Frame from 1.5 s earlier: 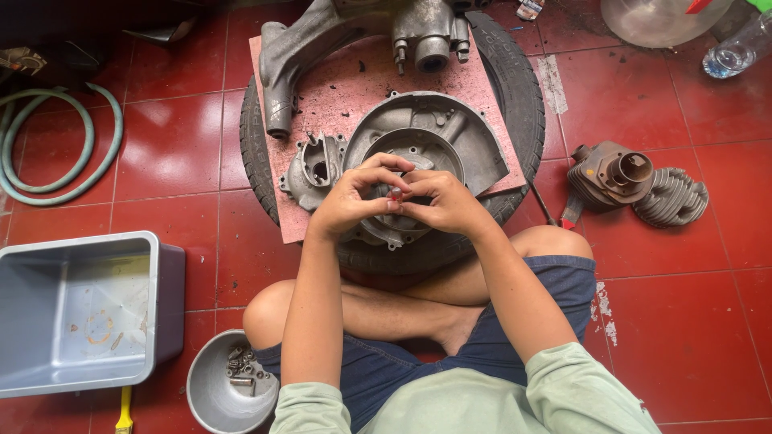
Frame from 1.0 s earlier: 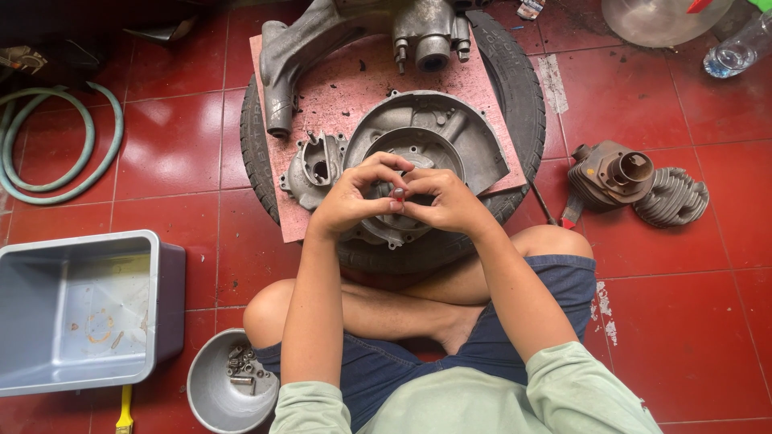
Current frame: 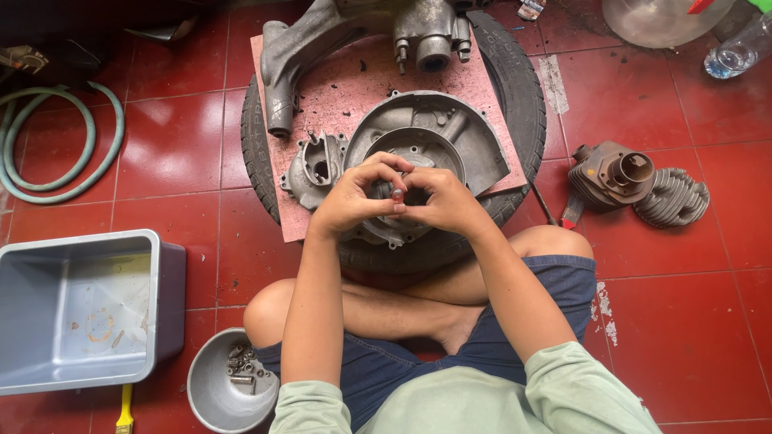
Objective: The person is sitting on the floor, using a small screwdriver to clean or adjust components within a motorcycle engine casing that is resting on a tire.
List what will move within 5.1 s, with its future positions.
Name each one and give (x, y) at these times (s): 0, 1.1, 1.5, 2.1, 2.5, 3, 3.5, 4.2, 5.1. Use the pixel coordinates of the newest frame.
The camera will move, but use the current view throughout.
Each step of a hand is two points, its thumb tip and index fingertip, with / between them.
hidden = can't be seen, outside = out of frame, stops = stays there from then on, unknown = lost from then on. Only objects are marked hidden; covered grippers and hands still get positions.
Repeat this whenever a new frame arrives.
small red-handled screwdriver: (398, 195) (400, 196) (399, 194) (396, 194) (398, 194) (396, 193) (403, 193) (416, 213) (354, 107)
left hand: (406, 210)/(404, 191) (405, 211)/(411, 184) (406, 212)/(405, 188) (405, 210)/(410, 191) (405, 208)/(407, 189) (407, 211)/(407, 189) (389, 192)/(407, 176) (404, 197)/(404, 201) (330, 144)/(340, 124)
right hand: (393, 212)/(402, 201) (392, 209)/(402, 205) (390, 210)/(406, 205) (393, 212)/(400, 206) (394, 207)/(399, 209) (391, 213)/(398, 205) (397, 204)/(402, 204) (412, 226)/(418, 220) (342, 124)/(346, 113)

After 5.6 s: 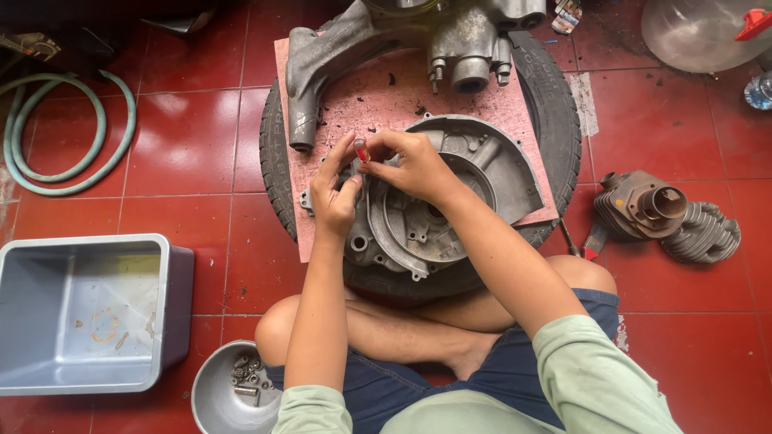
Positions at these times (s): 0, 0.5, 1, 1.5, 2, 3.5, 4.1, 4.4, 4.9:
left hand: (361, 181)/(358, 138) (374, 164)/(369, 161) (374, 167)/(368, 165) (371, 167)/(370, 161) (369, 166)/(370, 162) (367, 174)/(367, 171) stops

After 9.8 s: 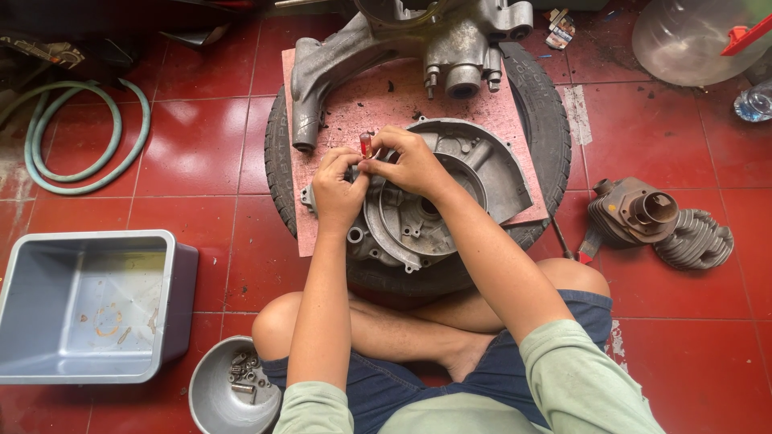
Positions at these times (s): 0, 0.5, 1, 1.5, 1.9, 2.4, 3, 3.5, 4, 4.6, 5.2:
small red-handled screwdriver: (365, 147) (366, 146) (368, 145) (403, 109) (447, 81) (441, 79) (428, 101) (432, 98) (432, 94) (435, 92) (438, 88)
left hand: (365, 167)/(365, 164) (365, 167)/(365, 165) (364, 169)/(365, 165) (370, 166)/(368, 157) (405, 105)/(396, 110) (405, 102)/(407, 100) (420, 125)/(426, 118) (425, 122)/(426, 117) (428, 124)/(427, 118) (425, 122)/(426, 114) (421, 127)/(424, 117)
right hand: (360, 166)/(368, 158) (360, 164)/(367, 157) (360, 165)/(369, 158) (393, 119)/(394, 117) (436, 97)/(446, 88) (429, 98)/(437, 89) (420, 115)/(428, 110) stops

